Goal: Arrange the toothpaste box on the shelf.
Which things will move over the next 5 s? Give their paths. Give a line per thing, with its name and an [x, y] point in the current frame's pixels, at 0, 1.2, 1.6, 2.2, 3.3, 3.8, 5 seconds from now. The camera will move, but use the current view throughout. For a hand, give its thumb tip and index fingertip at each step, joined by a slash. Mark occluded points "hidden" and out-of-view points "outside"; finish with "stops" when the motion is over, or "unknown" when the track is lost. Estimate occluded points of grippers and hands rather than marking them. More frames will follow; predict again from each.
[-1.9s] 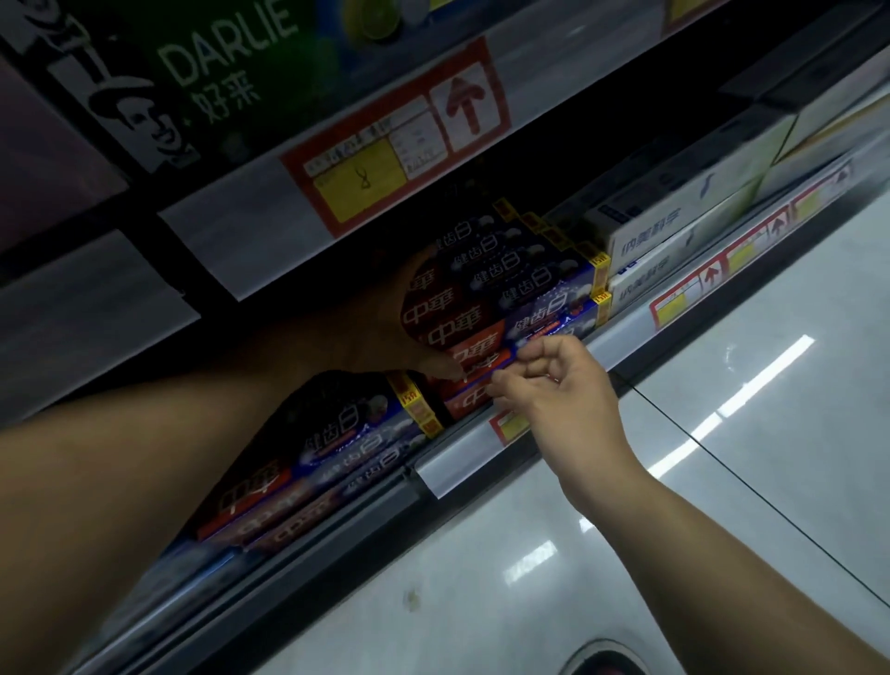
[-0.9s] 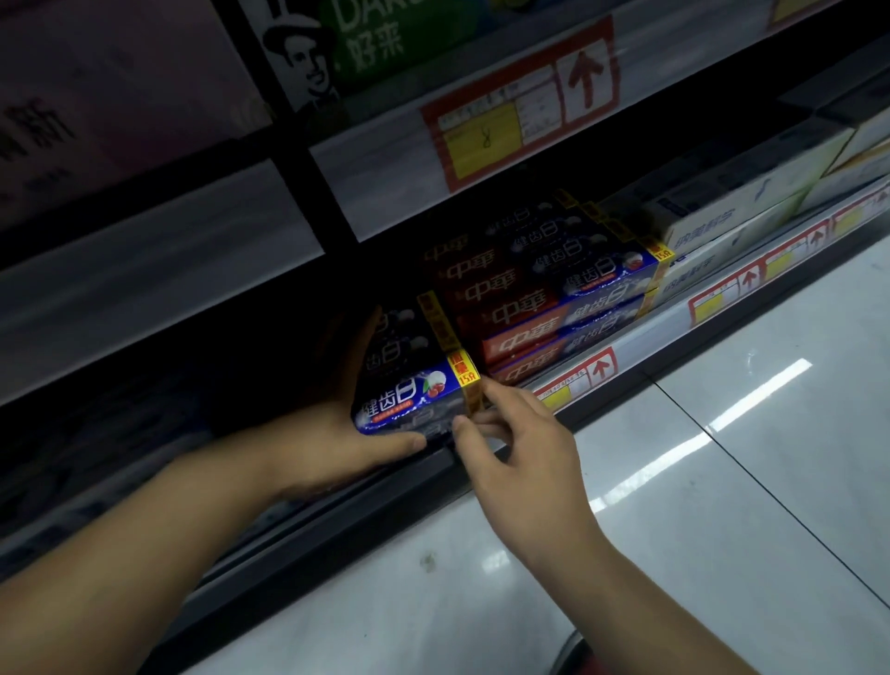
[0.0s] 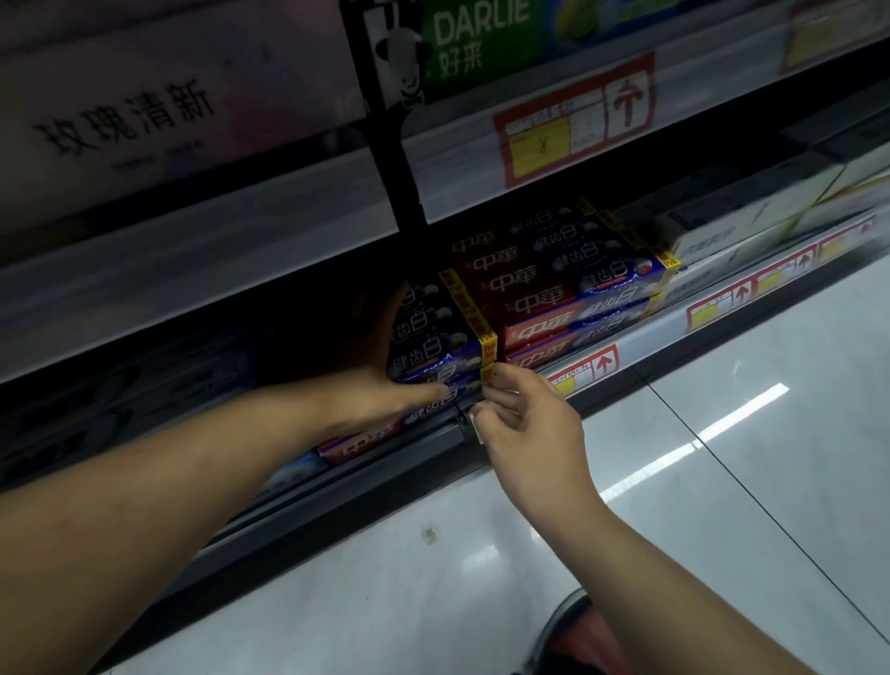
stack of green-blue Darlie lime toothpaste boxes: [521, 35] [521, 35] [521, 35] outside outside outside outside

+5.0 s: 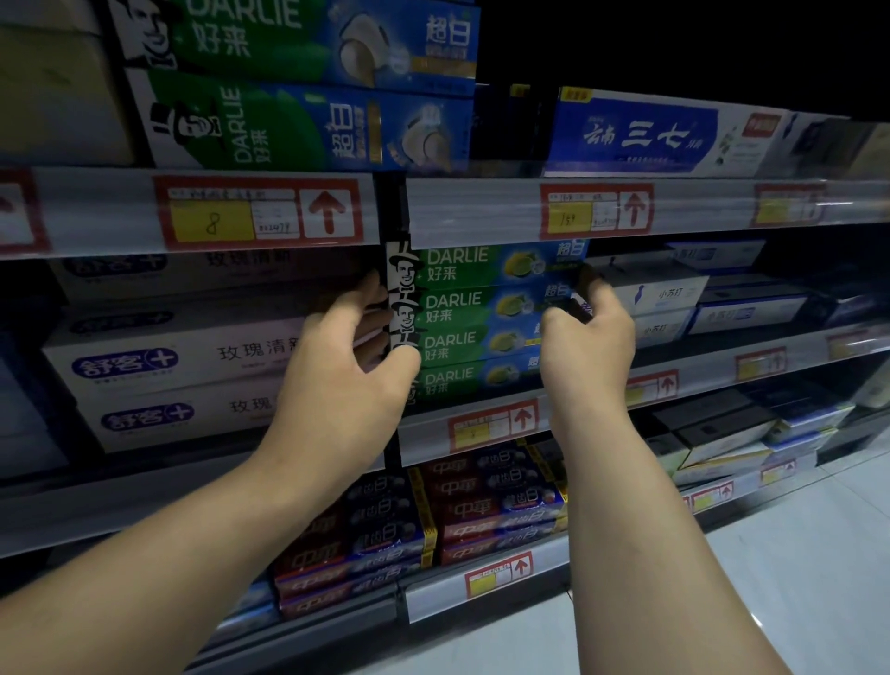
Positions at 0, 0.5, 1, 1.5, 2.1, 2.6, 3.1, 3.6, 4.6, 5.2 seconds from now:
left hand: [412, 338]/[402, 282] [418, 337]/[398, 270] [408, 344]/[398, 309] [406, 345]/[392, 306] [408, 348]/[388, 275] [405, 344]/[382, 272] [403, 352]/[386, 273] [166, 396]/[160, 351] [135, 426]/[127, 394] [130, 425]/[121, 394]
right hand: [551, 317]/[562, 274] [539, 324]/[567, 275] [544, 336]/[556, 291] [540, 335]/[554, 298] [556, 323]/[605, 278] [532, 308]/[569, 270] [535, 320]/[575, 278] [389, 399]/[388, 365] [351, 405]/[374, 357] [327, 376]/[351, 347]

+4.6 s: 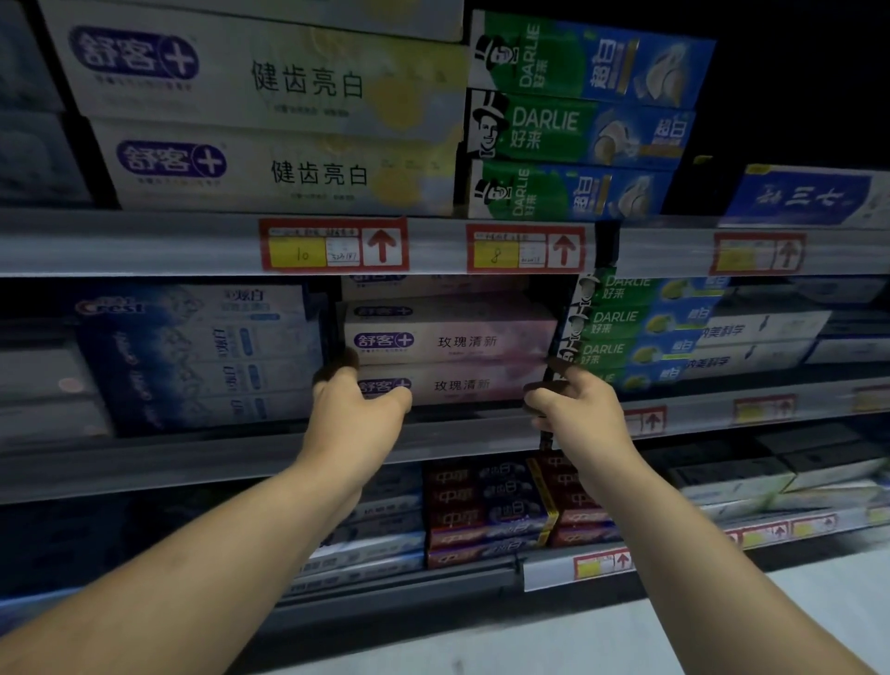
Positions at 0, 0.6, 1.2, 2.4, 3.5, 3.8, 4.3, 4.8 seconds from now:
stack of pink-white toothpaste boxes: [448, 359] [447, 358] [447, 362] [444, 361] [442, 359] [437, 358] [414, 355] [414, 355]
stack of blue Crest toothpaste boxes: [206, 355] [206, 355] [206, 355] [206, 355] [206, 355] [206, 355] [206, 355] [267, 352]
left hand: [406, 390]/[386, 368] [397, 389]/[384, 367] [399, 388]/[389, 377] [381, 389]/[382, 374] [379, 396]/[366, 375] [379, 395]/[367, 369] [285, 379]/[259, 339] [71, 328]/[43, 340]
right hand: [533, 393]/[543, 358] [519, 369]/[532, 348] [537, 367]/[545, 341] [544, 375]/[539, 364] [543, 370]/[538, 361] [536, 365]/[535, 352] [422, 348]/[424, 348] [312, 335]/[318, 352]

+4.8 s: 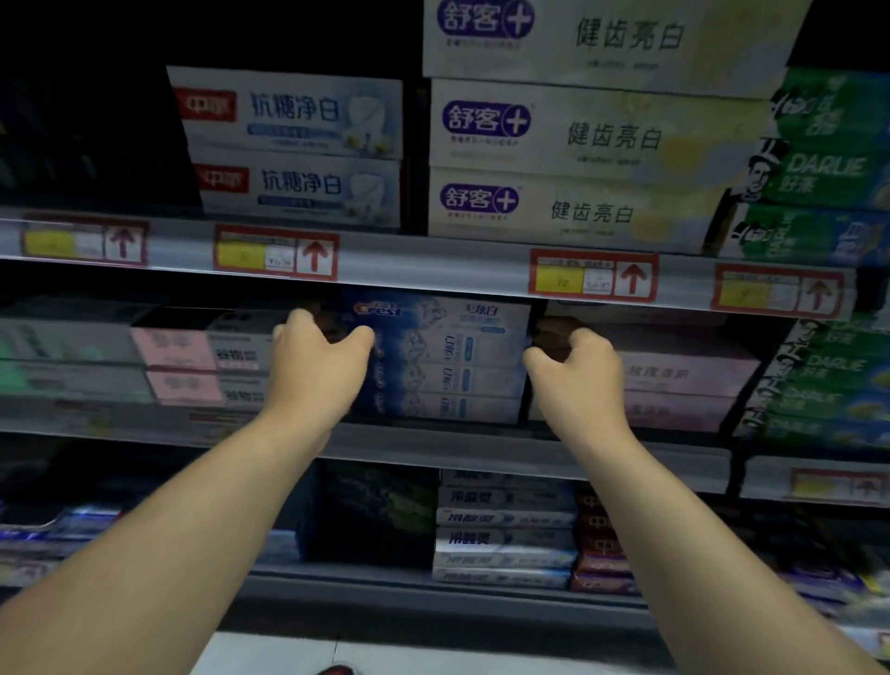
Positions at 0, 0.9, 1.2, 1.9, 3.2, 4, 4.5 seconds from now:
stack of blue Crest toothpaste boxes: [437, 356] [439, 356] [439, 357] [441, 359] [472, 349] stops
stack of white-yellow toothpaste boxes: [598, 135] [598, 135] [598, 135] [598, 135] [585, 136] [574, 139] [574, 138]
left hand: [362, 325]/[335, 332] [346, 339]/[314, 311] [351, 353]/[342, 323] [372, 379]/[368, 353] [453, 210]/[426, 151] [447, 197]/[433, 149] [464, 197]/[474, 152]
right hand: [537, 351]/[548, 368] [527, 357]/[543, 362] [522, 360]/[534, 368] [525, 363]/[536, 334] [713, 213]/[749, 176] [703, 218]/[725, 177] [694, 223]/[709, 187]

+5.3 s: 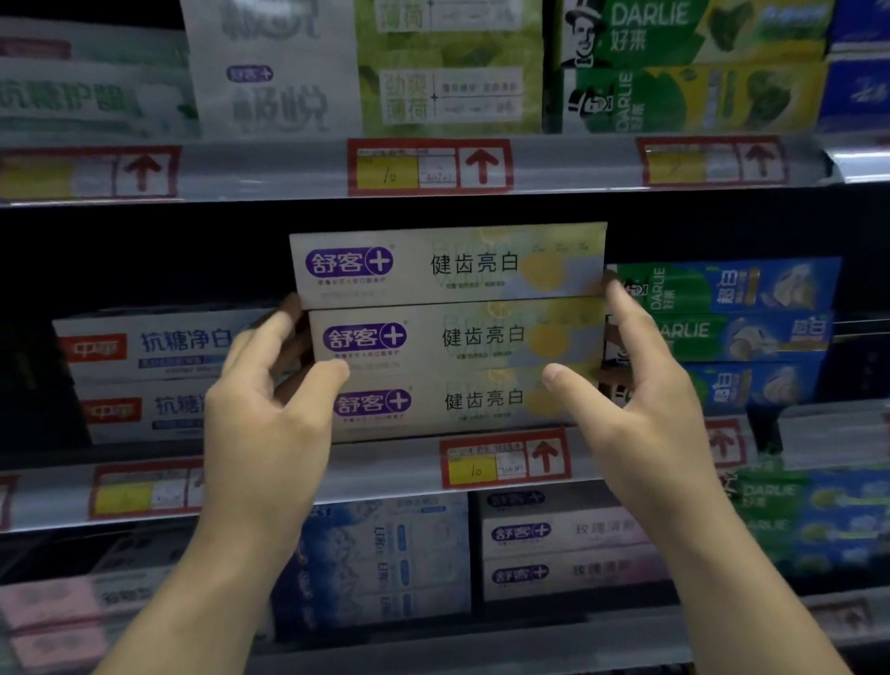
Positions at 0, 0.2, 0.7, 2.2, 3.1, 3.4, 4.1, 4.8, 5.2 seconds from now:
left hand: [342, 353]/[318, 309] [348, 356]/[331, 305] [346, 356]/[322, 304] [605, 432]/[586, 360] [735, 402]/[660, 315] [734, 397]/[680, 321] [720, 402]/[671, 334] [742, 390]/[692, 293] [727, 391]/[705, 301]
right hand: [545, 362]/[604, 272] [550, 363]/[610, 275] [559, 370]/[609, 275] [708, 424]/[734, 342] [798, 393]/[822, 348] [795, 391]/[820, 343] [798, 394]/[814, 350] [782, 361]/[833, 296] [797, 354]/[848, 294]

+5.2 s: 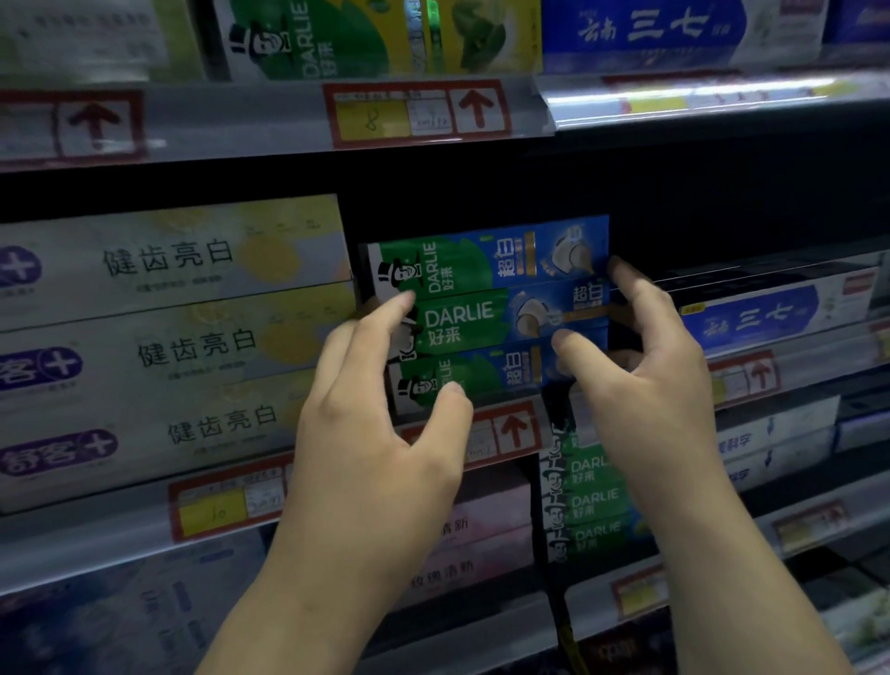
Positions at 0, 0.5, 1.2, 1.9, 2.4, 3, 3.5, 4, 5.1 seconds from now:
stack of green-blue Darlie coconut toothpaste boxes: [492, 313] [492, 316] [392, 314] stops
stack of white-lime green toothpaste boxes: [97, 39] [97, 39] [97, 39] [97, 39] [113, 38] [112, 33] [113, 30] [111, 36] [141, 57]
left hand: [462, 380]/[427, 278] [440, 396]/[416, 302] unknown
right hand: [558, 326]/[609, 254] [544, 355]/[590, 278] outside outside outside outside [107, 0]/outside outside outside

